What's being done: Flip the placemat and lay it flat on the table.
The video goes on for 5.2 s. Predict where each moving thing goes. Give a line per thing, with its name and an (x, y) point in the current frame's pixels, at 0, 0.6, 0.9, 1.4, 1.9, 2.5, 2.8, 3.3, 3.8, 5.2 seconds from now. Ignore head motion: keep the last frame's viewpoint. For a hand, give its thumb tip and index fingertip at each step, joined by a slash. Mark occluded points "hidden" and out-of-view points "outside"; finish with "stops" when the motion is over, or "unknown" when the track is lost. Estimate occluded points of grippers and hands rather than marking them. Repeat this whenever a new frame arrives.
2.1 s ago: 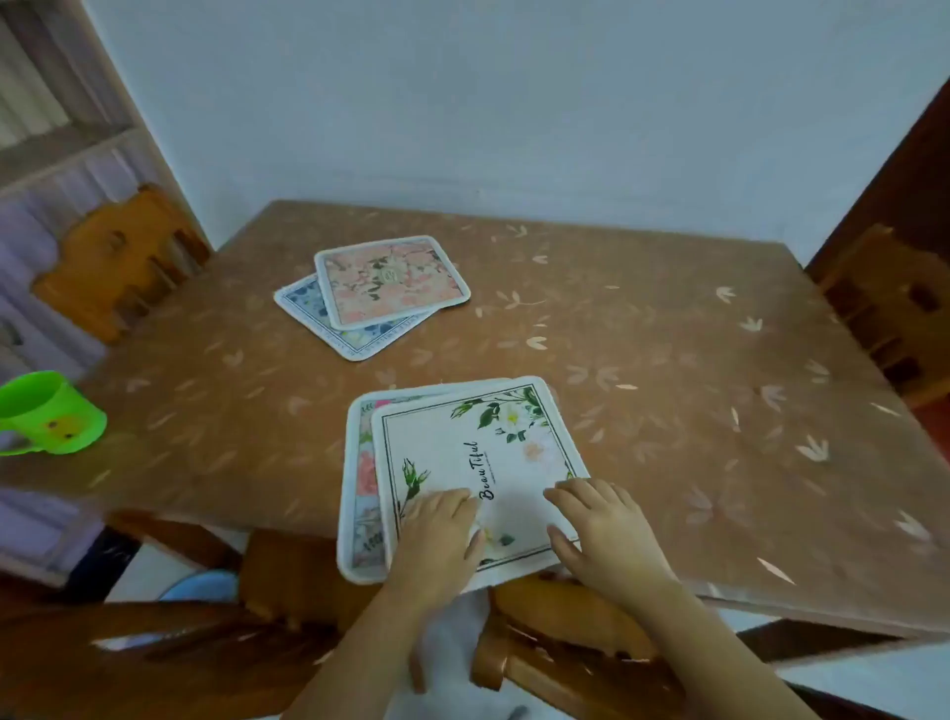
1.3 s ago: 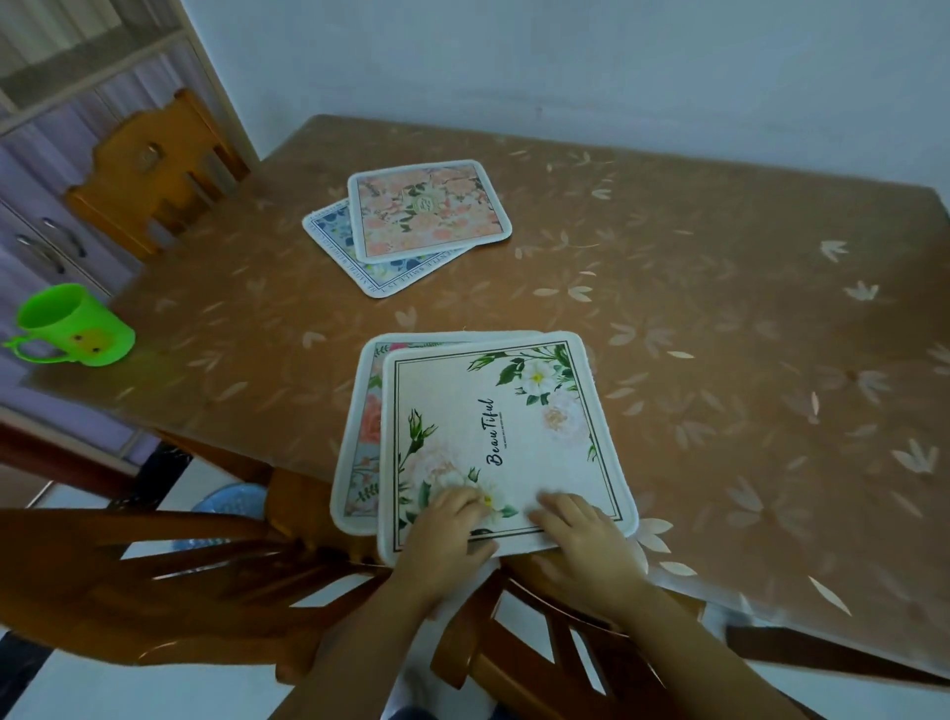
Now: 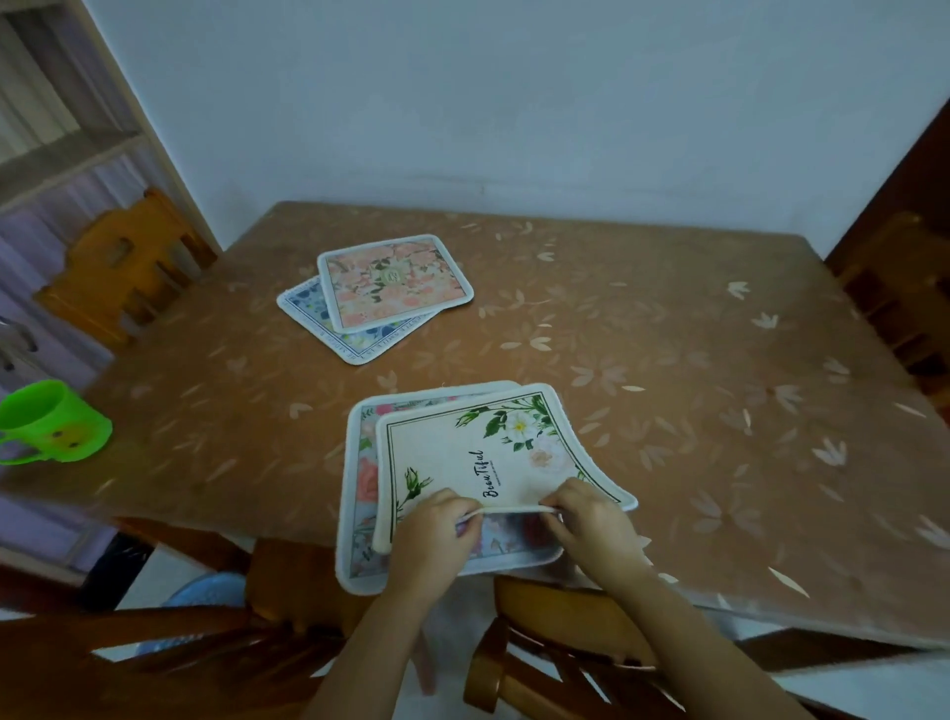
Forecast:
white floral "Beautiful" placemat: (487, 463) (589, 521) (674, 590) outside outside outside outside outside outside (824, 180)
left hand: (479, 507)/(482, 506) (558, 534)/(567, 528) (632, 586)/(643, 581) (949, 665)/outside outside outside outside outside outside (862, 169)/(858, 168)
right hand: (544, 511)/(543, 510) (653, 581)/(652, 569) (745, 663)/(743, 648) outside outside outside outside outside outside (854, 148)/(859, 145)

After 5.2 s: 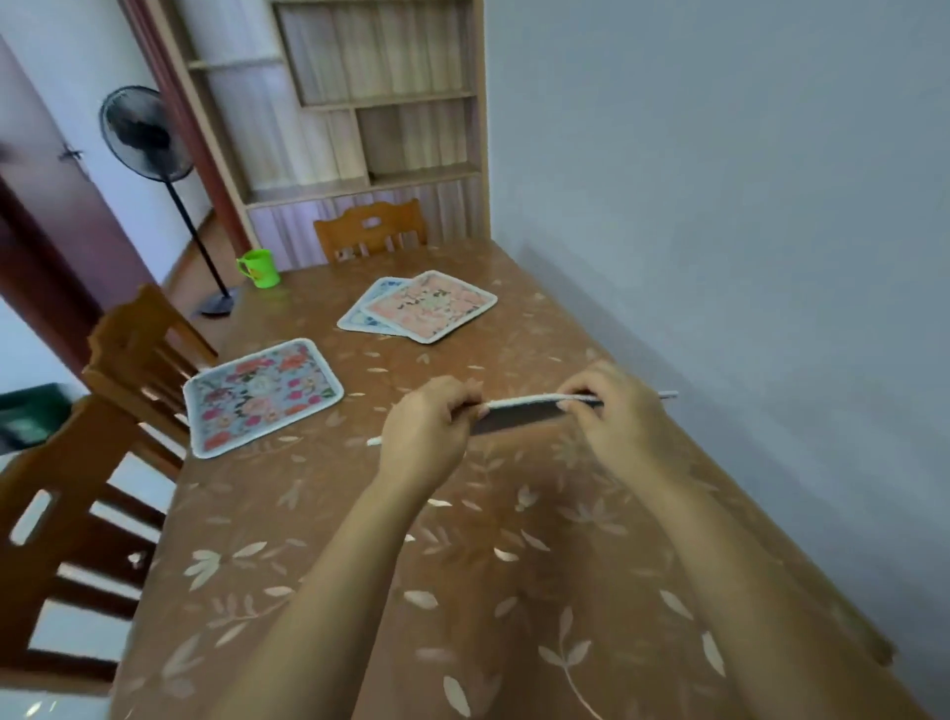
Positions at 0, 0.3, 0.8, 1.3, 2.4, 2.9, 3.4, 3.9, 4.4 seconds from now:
white floral "Beautiful" placemat: (520, 411) (525, 513) (532, 539) (528, 545) (494, 556) (477, 569) (469, 576) (469, 578) (483, 572)
left hand: (478, 404)/(483, 401) (521, 557)/(523, 552) (534, 637)/(535, 630) (538, 644)/(534, 620) (487, 661)/(489, 645) (462, 703)/(464, 702) outside/(437, 719) outside/(449, 715) (467, 711)/(467, 706)
right hand: (563, 400)/(561, 397) (585, 546)/(582, 539) (603, 628)/(605, 619) (628, 615)/(628, 612) (548, 646)/(550, 642) (479, 700)/(484, 691) (529, 669)/(524, 663) (518, 672)/(516, 668) (589, 621)/(581, 618)

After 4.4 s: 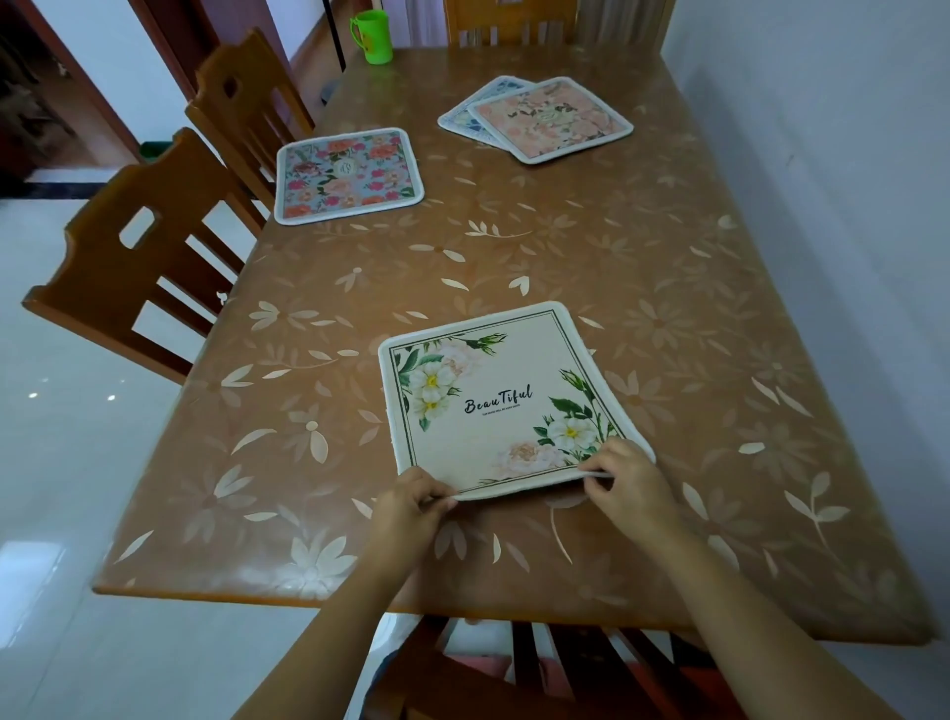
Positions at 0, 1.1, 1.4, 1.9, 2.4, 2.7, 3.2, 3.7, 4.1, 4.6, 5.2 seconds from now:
white floral "Beautiful" placemat: (502, 399) (529, 426) (532, 426) stops
left hand: (445, 499)/(446, 496) (449, 559)/(456, 545) (452, 554)/(457, 546) (458, 550)/(461, 539) (458, 551)/(462, 541) (465, 541)/(463, 501) (516, 523)/(509, 458) (530, 442)/(524, 385) (529, 375)/(519, 335) (523, 451)/(500, 396) (503, 521)/(499, 462)
right hand: (592, 478)/(585, 472) (626, 550)/(627, 545) (628, 551)/(627, 547) (638, 552)/(638, 545) (638, 553)/(638, 546) (617, 541)/(627, 498) (550, 526)/(562, 459) (535, 447)/(534, 390) (538, 374)/(545, 332) (553, 436)/(576, 392) (539, 520)/(562, 469)

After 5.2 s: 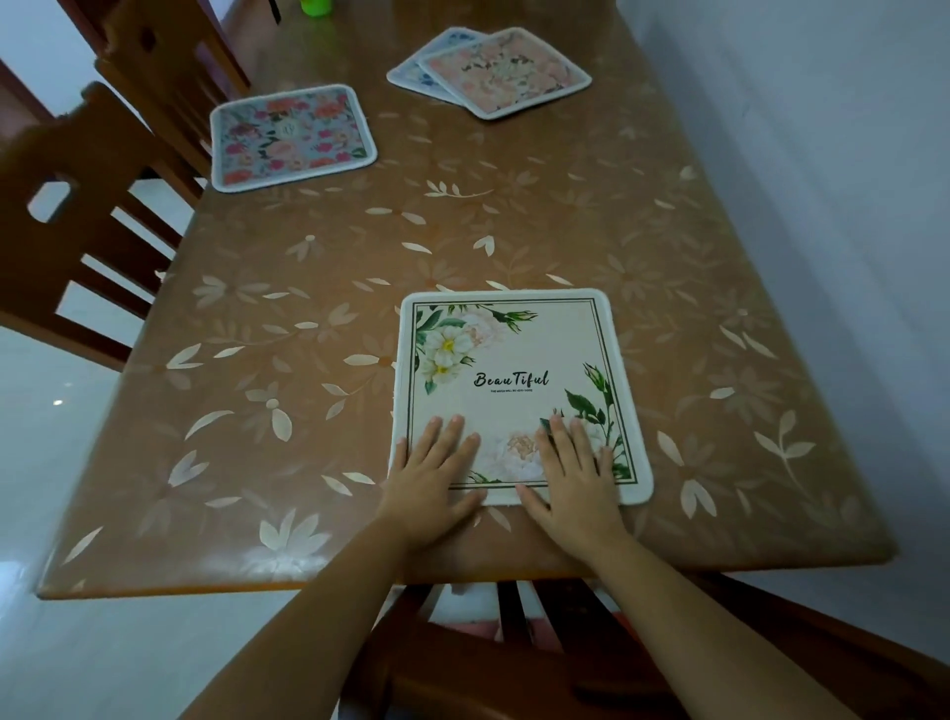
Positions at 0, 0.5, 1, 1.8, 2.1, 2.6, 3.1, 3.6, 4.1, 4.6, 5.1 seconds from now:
left hand: (482, 485)/(474, 426) (330, 522)/(317, 477) outside outside outside outside outside outside (127, 71)/(145, 55) (215, 104)/(238, 98) (219, 129)/(245, 126)
right hand: (518, 480)/(539, 428) (414, 503)/(416, 461) (1, 619)/(15, 554) outside outside outside outside outside (124, 90)/(142, 74) (198, 116)/(216, 109) (207, 155)/(230, 143)

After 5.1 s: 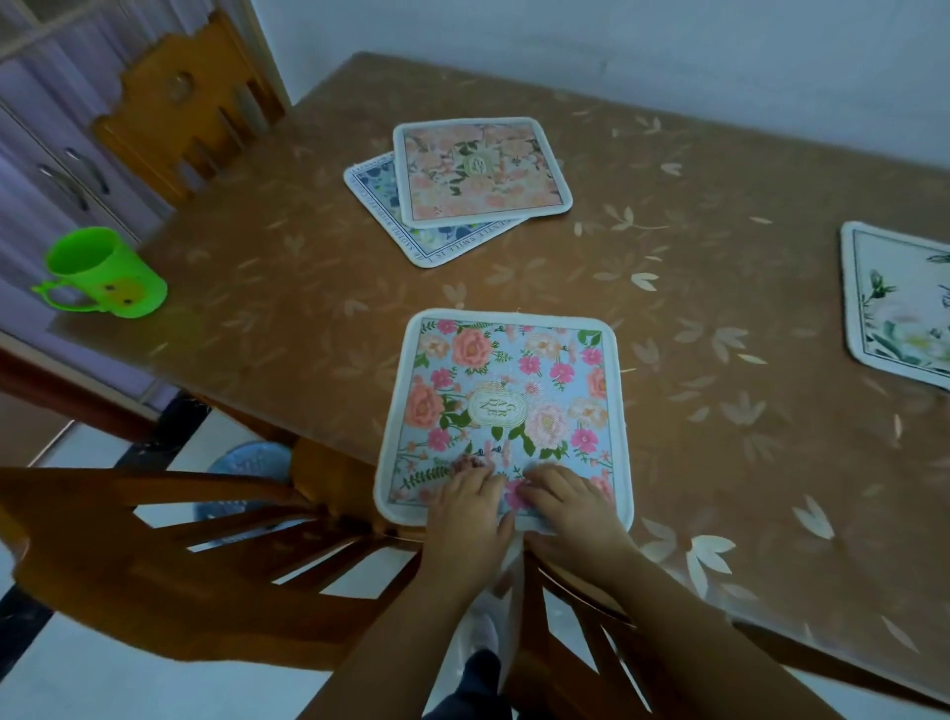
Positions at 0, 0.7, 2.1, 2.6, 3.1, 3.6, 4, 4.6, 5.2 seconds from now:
light blue placemat with pink roses: (499, 410) (499, 407) (720, 432) (721, 427) (750, 444) (759, 448) (785, 454) (812, 467) (814, 470)
left hand: (513, 496)/(503, 459) (499, 492)/(502, 483) (723, 540)/(726, 522) (681, 525)/(691, 509) (772, 555)/(772, 548) (790, 562)/(798, 558) (803, 573)/(811, 563) (858, 590)/(871, 580) (806, 565)/(814, 560)
right hand: (527, 540)/(522, 494) (537, 507)/(547, 504) (846, 574)/(843, 558) (862, 567)/(860, 547) (818, 570)/(813, 547) (822, 577)/(814, 561) (884, 578)/(868, 559) (939, 618)/(928, 599) (919, 616)/(917, 611)

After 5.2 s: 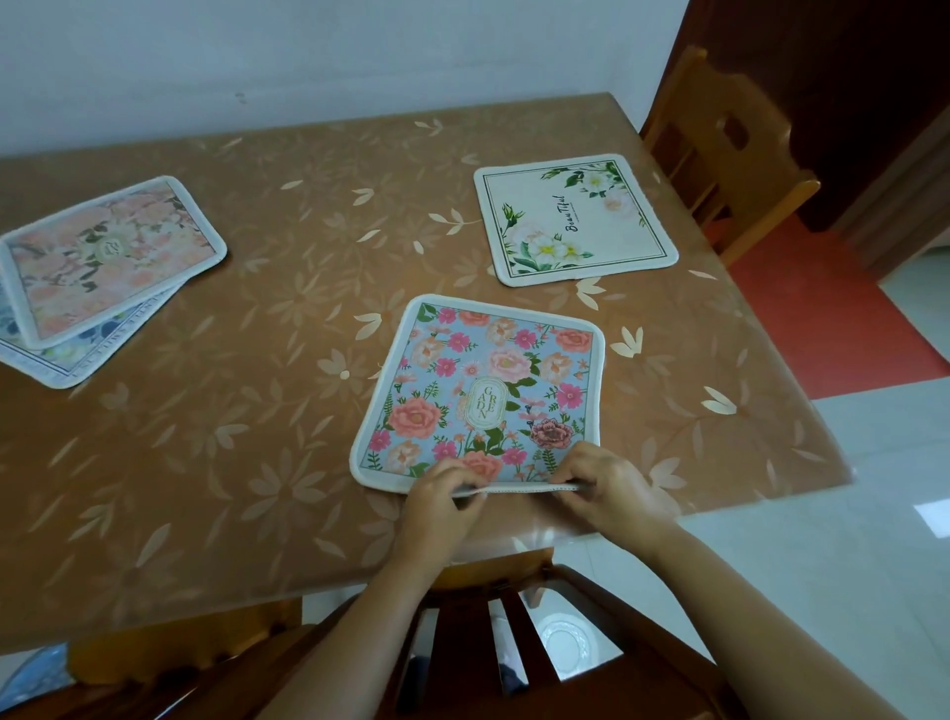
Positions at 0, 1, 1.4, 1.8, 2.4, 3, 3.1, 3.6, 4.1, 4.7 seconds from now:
light blue placemat with pink roses: (485, 401) (412, 413) (413, 412) (410, 408) (427, 410) stops
left hand: (483, 492)/(485, 485) (415, 537)/(406, 520) (419, 532)/(407, 518) (422, 529)/(411, 515) (410, 524)/(396, 508) (408, 529)/(403, 526) (405, 528)/(401, 524) (398, 529)/(397, 523) (394, 531)/(392, 524) (394, 524)/(387, 519)
right hand: (555, 488)/(553, 485) (503, 518)/(503, 493) (503, 516)/(502, 494) (507, 509)/(504, 498) (523, 498)/(525, 489) (528, 502)/(529, 485) (528, 502)/(528, 484) (529, 501)/(531, 490) (525, 501)/(528, 491) (522, 507)/(524, 485)

